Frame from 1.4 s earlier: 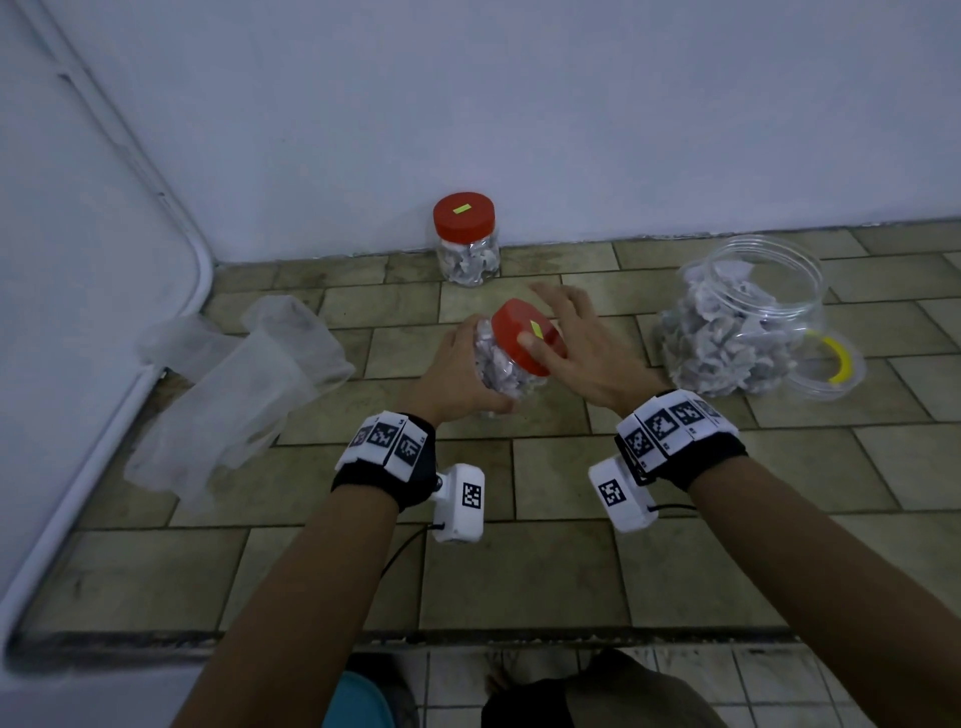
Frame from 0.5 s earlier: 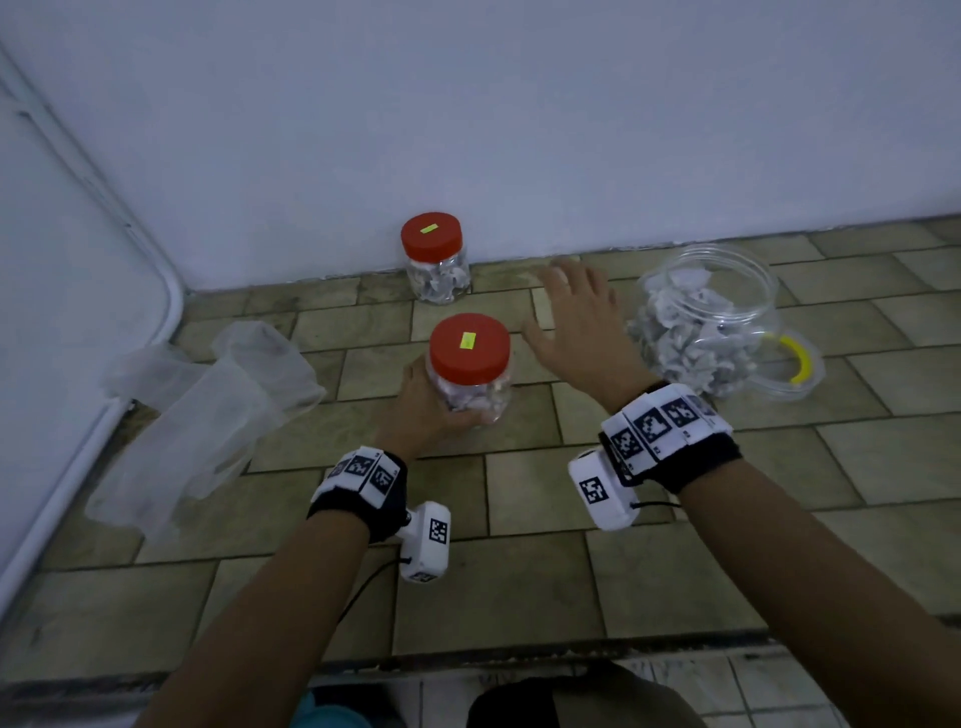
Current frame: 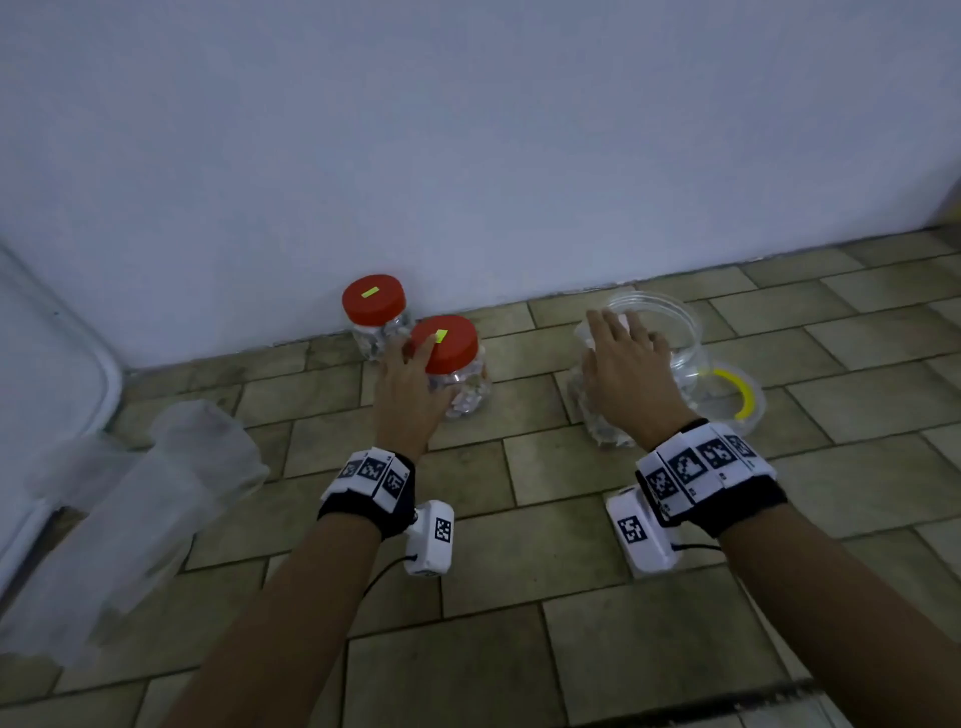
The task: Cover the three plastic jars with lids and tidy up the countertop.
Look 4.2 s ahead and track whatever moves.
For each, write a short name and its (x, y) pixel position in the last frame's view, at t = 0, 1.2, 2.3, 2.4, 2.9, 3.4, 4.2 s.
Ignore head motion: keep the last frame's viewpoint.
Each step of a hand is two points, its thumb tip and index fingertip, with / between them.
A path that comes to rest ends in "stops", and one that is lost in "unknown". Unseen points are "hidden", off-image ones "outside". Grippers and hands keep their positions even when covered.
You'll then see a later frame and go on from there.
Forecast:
small plastic jar with red lid: (449, 365) (443, 307) stops
large clear plastic jar: (641, 360) (643, 357) (609, 367) (607, 370) (616, 371) stops
clear lid with yellow handle: (727, 396) (730, 376) (653, 311) stops
left hand: (457, 388)/(430, 339) (622, 410)/(568, 325) (600, 402)/(544, 299) (592, 408)/(547, 303) (604, 401)/(555, 299) (600, 405)/(545, 303) (607, 410)/(563, 300)
right hand: (592, 352)/(595, 310) (719, 372)/(734, 348) (641, 348)/(631, 277) (635, 352)/(616, 284) (641, 325)/(624, 293) (655, 324)/(648, 298) (634, 341)/(627, 292)

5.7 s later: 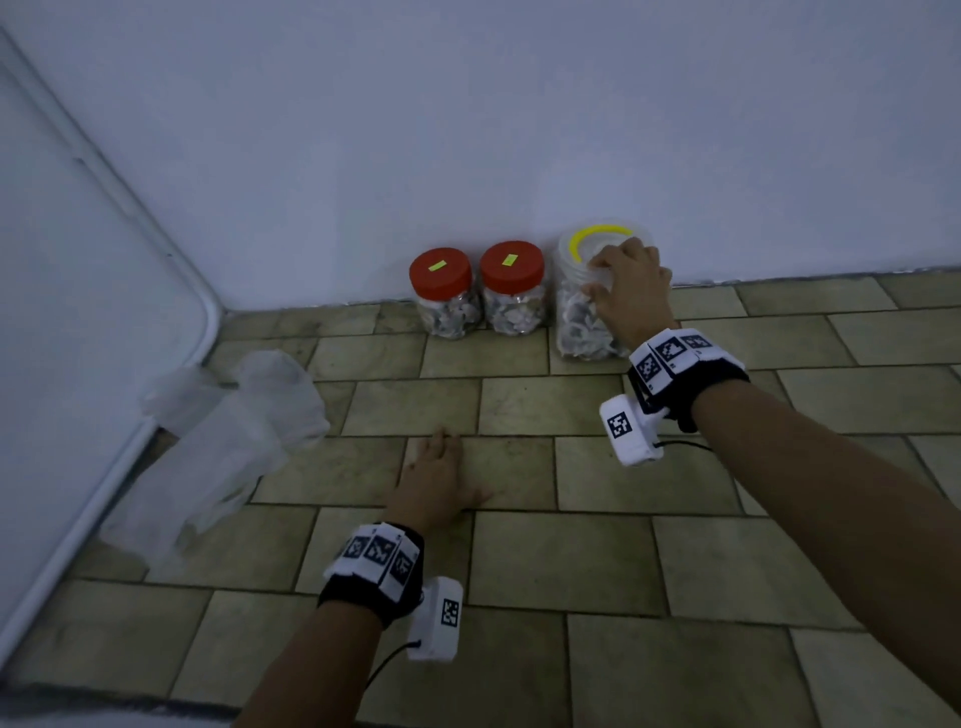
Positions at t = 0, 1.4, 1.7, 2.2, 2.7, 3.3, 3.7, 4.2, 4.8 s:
large clear plastic jar: (592, 297) (497, 318) stops
clear lid with yellow handle: (601, 245) (549, 235) hidden hidden hidden hidden hidden hidden hidden
long translucent plastic bag: (188, 480) (168, 464) (109, 501) (140, 504) (160, 505) (161, 501) (153, 484) (177, 534) (199, 544)
translucent plastic bag bunch: (263, 395) (248, 394) (247, 396) (227, 394) (223, 391) (241, 440) (240, 449) (259, 453) (270, 451)
left hand: (490, 487)/(452, 430) (168, 515)/(163, 515) (104, 541)/(81, 511) (160, 515)/(158, 500) (193, 528)/(184, 518) (183, 526)/(183, 516) (148, 493)/(141, 479) (172, 554)/(170, 541) (225, 562)/(204, 531)
right hand: (589, 289)/(596, 268) (284, 462)/(262, 406) (268, 464)/(247, 412) (245, 391)/(224, 384) (214, 449)/(226, 427) (246, 442)/(225, 423) (222, 508)/(243, 463) (264, 460)/(246, 434) (225, 504)/(256, 458)

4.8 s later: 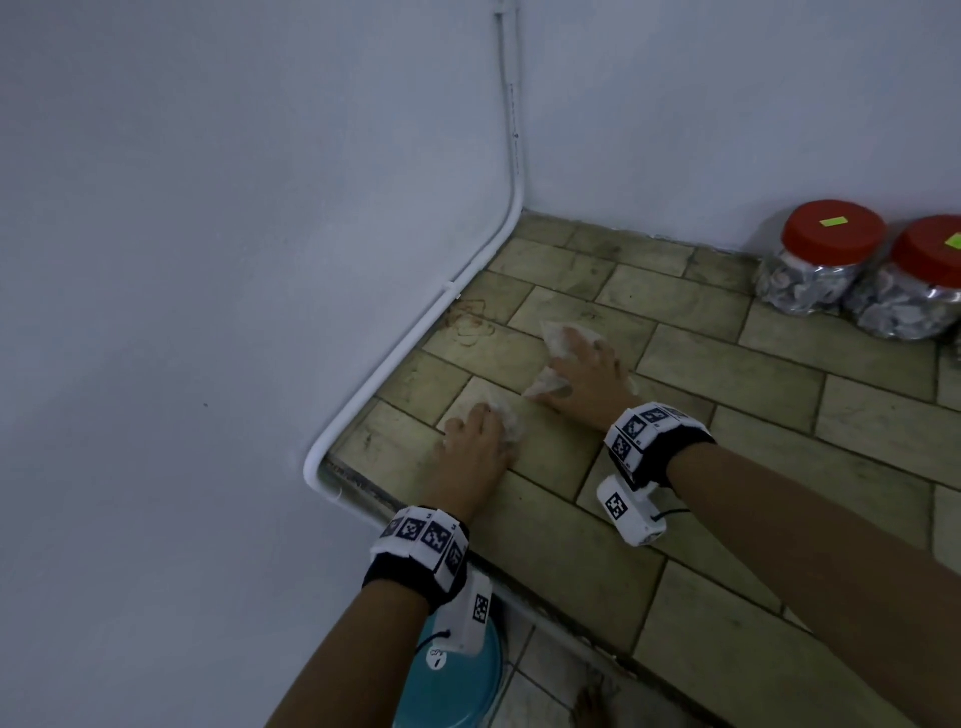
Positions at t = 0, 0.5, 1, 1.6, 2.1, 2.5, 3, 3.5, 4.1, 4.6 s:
long translucent plastic bag: (500, 420) hidden hidden (472, 484) (389, 623) outside outside outside (416, 696) hidden
translucent plastic bag bunch: (559, 360) (586, 366) (585, 418) (595, 422) (516, 533) (400, 632) (434, 688) (486, 721) (454, 689) hidden
left hand: (513, 446)/(495, 409) (478, 448)/(477, 439) (477, 475)/(486, 486) (478, 494)/(458, 472) (387, 611)/(398, 628) outside outside outside (431, 706)/(396, 683) outside/(410, 691)
right hand: (530, 394)/(548, 362) (586, 374)/(583, 365) (613, 459)/(579, 394) (627, 453)/(623, 423) (519, 495)/(508, 524) (385, 609)/(407, 614) (434, 659)/(416, 687) (499, 727)/(496, 706) (463, 686)/(443, 678) (474, 680)/(479, 673)

